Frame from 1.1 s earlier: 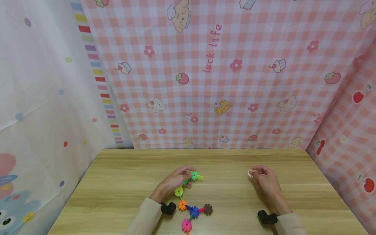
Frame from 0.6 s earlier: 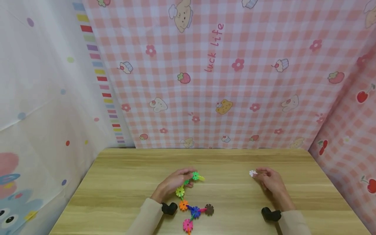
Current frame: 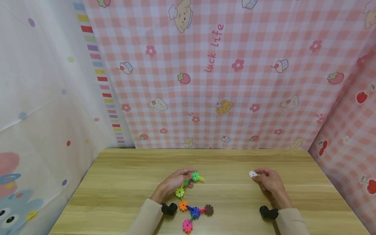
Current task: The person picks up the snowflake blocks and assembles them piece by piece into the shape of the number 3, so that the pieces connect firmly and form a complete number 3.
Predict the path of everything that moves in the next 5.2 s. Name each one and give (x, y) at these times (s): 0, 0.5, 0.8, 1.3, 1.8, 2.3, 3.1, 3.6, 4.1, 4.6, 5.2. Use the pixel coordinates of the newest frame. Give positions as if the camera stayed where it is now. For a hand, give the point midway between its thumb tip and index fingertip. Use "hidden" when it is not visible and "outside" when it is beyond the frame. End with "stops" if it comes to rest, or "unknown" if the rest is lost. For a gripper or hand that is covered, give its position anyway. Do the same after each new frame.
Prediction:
white snowflake block: (253, 174) (253, 175) (251, 176) (235, 177) (218, 176) (213, 175) (211, 174) (210, 175) (211, 173) (201, 168) (194, 162)
multicolored snowflake block assembly: (195, 212) (195, 212) (195, 212) (196, 210) (196, 209) (197, 209) (198, 209) (199, 209) (199, 209) (196, 203) (197, 197)
left hand: (194, 170) (194, 170) (196, 170) (198, 166) (199, 166) (199, 166) (199, 165) (199, 166) (198, 165) (189, 163) (182, 160)
right hand: (250, 171) (251, 173) (250, 173) (235, 171) (220, 173) (215, 171) (212, 172) (211, 173) (213, 172) (220, 189) (223, 209)

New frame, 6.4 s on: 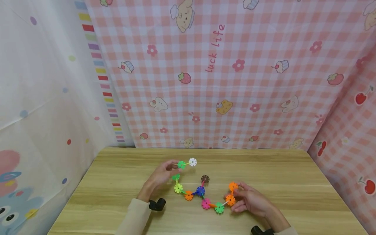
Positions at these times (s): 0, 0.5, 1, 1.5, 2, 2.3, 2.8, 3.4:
white snowflake block: (193, 162) (191, 158) (187, 174) (182, 190) (180, 193) (179, 192) (179, 192) (184, 179)
multicolored snowflake block assembly: (201, 191) (203, 184) (202, 181) (205, 180) (204, 183) (203, 183) (204, 183) (211, 183)
left hand: (181, 164) (180, 164) (179, 162) (180, 166) (179, 167) (174, 167) (174, 181) (180, 170)
right hand: (229, 185) (233, 179) (232, 180) (229, 184) (227, 190) (229, 185) (223, 183) (227, 193)

